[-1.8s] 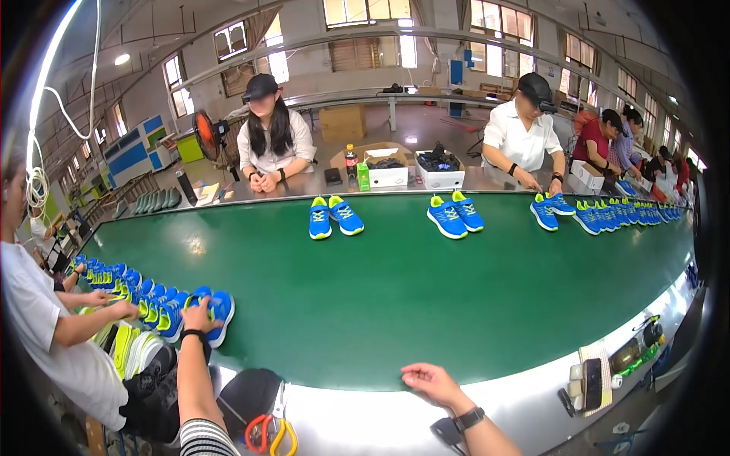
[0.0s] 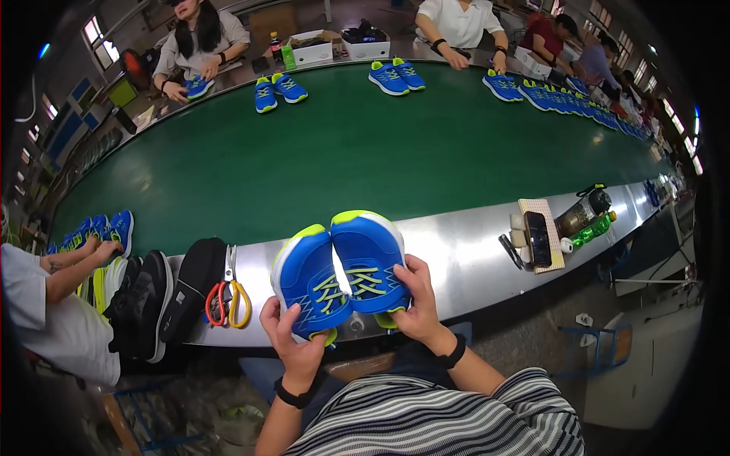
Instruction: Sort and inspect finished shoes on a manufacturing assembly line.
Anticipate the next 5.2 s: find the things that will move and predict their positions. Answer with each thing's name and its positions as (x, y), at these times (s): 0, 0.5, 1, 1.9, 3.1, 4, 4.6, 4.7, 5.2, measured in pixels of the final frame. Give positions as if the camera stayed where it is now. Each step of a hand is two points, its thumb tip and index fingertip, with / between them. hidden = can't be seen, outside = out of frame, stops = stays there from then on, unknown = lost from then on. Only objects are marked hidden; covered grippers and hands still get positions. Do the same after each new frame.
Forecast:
pair of blue and lime sneakers: (340, 274) (330, 271) (328, 259) (344, 271) (435, 80) stops
left hand: (327, 324)/(294, 306) (306, 321)/(277, 298) (292, 279)/(278, 256) (299, 299)/(303, 285) (312, 301)/(313, 294) (314, 307)/(309, 297) stops
right hand: (386, 305)/(392, 267) (379, 301)/(370, 262) (357, 255)/(365, 226) (360, 278)/(350, 275) (310, 262)/(305, 249) (312, 248)/(311, 244) (316, 242)/(313, 241) stops

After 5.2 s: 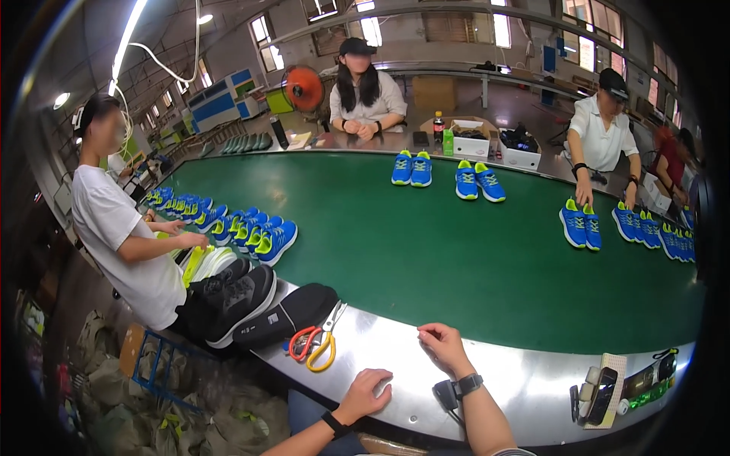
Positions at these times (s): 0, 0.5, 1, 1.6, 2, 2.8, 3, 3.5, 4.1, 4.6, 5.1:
pair of blue and lime sneakers: (273, 241) (273, 241) (320, 282) (382, 332) (432, 371) (428, 367) (431, 365) (430, 366) (428, 346) (404, 368) (400, 353)
left hand: (389, 387)/(390, 376) (300, 274)/(299, 245) (316, 241)/(311, 222) (374, 370)/(384, 337) (410, 402)/(404, 375) (389, 409)/(385, 376) (388, 407)/(387, 385) (387, 409)/(393, 376) (379, 363)/(389, 348) (381, 382)/(386, 369) (415, 430)/(420, 403)
right hand: (421, 334)/(418, 331) (415, 336)/(413, 331) (408, 329)/(406, 326) (416, 372)/(442, 346) (462, 406)/(480, 383) (450, 420)/(483, 390) (455, 418)/(484, 396) (454, 418)/(475, 385) (475, 370)/(479, 355) (457, 416)/(466, 402) (438, 414)/(441, 413)

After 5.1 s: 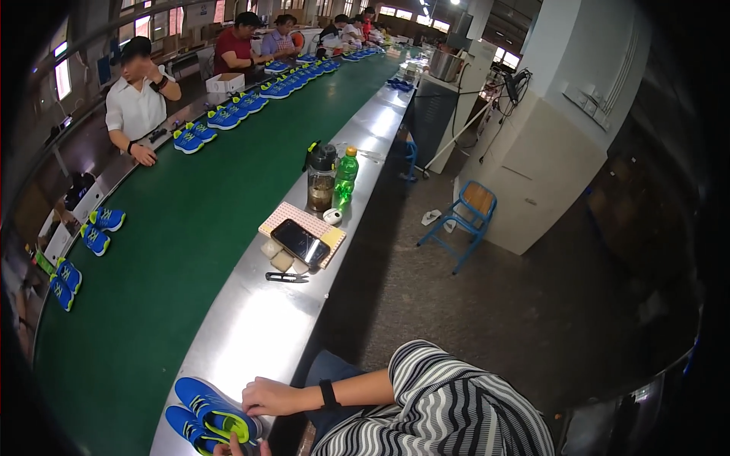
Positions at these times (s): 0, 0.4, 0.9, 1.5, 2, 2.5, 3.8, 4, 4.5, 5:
pair of blue and lime sneakers: (211, 416) (212, 419) (211, 434) (209, 436) (204, 437) (198, 442) (173, 454) (167, 454) (170, 455) outside
small black thread snips: (286, 277) (286, 277) (286, 277) (266, 278) (266, 337) (234, 432) (209, 425) (200, 423) (214, 423) outside
left hand: (262, 444)/(230, 436) (256, 447)/(231, 431) outside outside outside outside outside outside outside outside
right hand: (252, 417)/(252, 413) (249, 417)/(247, 412) (275, 287)/(277, 270) (271, 281)/(268, 272) (278, 339)/(274, 330) (245, 436)/(234, 421) (228, 418)/(214, 410) (220, 417)/(206, 408) (229, 420)/(210, 403) outside/(211, 443)

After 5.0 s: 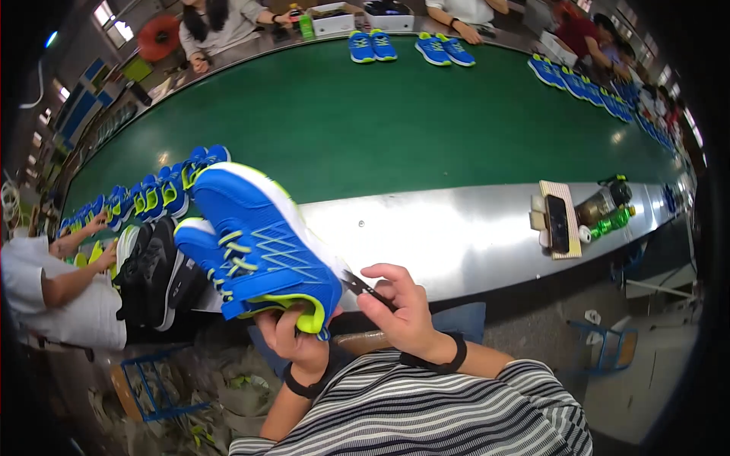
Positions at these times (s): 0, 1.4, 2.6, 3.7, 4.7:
pair of blue and lime sneakers: (260, 249) (270, 256) (290, 239) (347, 194) (354, 49)
small black thread snips: (365, 290) (370, 293) (431, 234) hidden (478, 240)
left hand: (340, 304)/(305, 301) (346, 309)/(319, 311) (355, 305)/(332, 296) (294, 282)/(281, 269) (287, 281)/(278, 276)
right hand: (360, 299)/(365, 272) (357, 307)/(375, 273) (423, 252)/(435, 237) (346, 160)/(358, 155) (243, 191)/(248, 171)

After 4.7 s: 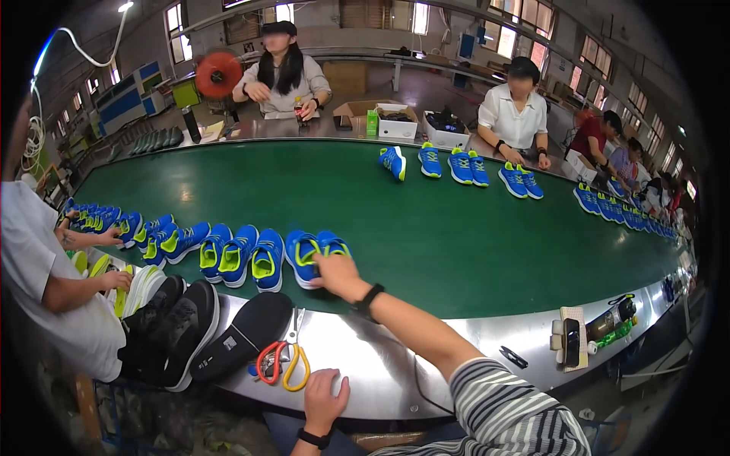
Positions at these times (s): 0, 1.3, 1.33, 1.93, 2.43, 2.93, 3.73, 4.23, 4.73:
pair of blue and lime sneakers: (316, 255) (406, 382) (406, 383) (414, 371) (413, 353) (413, 361) (382, 165) (410, 174) (410, 174)
pair of blue and lime sneakers: (252, 258) (252, 258) (252, 258) (252, 258) (252, 258) (252, 258) (252, 258) (303, 270) (398, 379)
left hand: (345, 381)/(337, 375) (361, 410)/(356, 388) (364, 410)/(359, 388) (372, 413)/(371, 394) (377, 369)/(365, 347) (368, 384)/(372, 372) (341, 388)/(338, 384) (343, 386)/(340, 382) (368, 390)/(352, 371)
right hand: (309, 285)/(317, 266) (439, 397)/(430, 377) (434, 401)/(426, 379) (446, 406)/(462, 373) (442, 366)/(448, 338) (421, 384)/(411, 380) (376, 157)/(382, 149) (303, 270)/(300, 270) (415, 397)/(397, 391)

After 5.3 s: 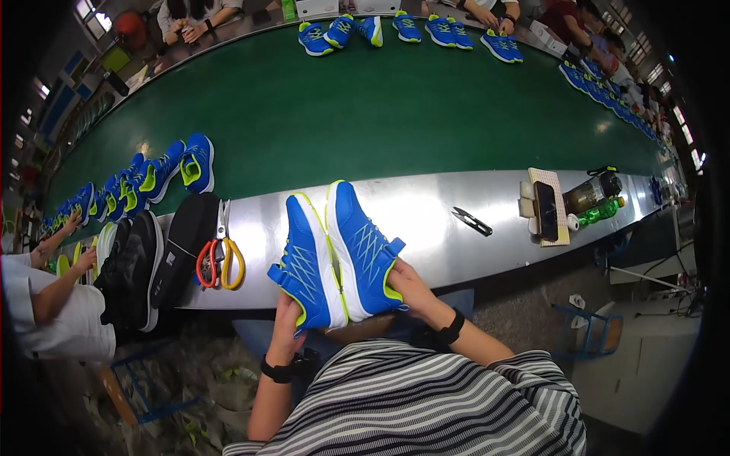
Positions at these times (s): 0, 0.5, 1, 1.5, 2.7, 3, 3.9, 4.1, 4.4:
pair of blue and lime sneakers: (334, 256) (332, 241) (323, 222) (341, 231) (309, 48) stops
pair of blue and lime sneakers: (182, 165) (182, 165) (182, 165) (182, 165) (182, 165) (194, 160) (338, 246) (333, 249) (331, 237)
left hand: (301, 299)/(300, 273) (298, 301)/(283, 272) (286, 257)/(267, 231) (273, 261)/(290, 250) (295, 279)/(287, 270) (295, 277)/(288, 268) (306, 287)/(295, 254) (297, 299)/(290, 261) (301, 297)/(281, 271)
right hand: (377, 274)/(365, 256) (376, 282)/(383, 237) (347, 234)/(363, 192) (349, 259)/(331, 244) (195, 169)/(171, 179) (199, 161)/(193, 164) (377, 266)/(372, 245) (374, 272)/(366, 247) (378, 281)/(384, 239)

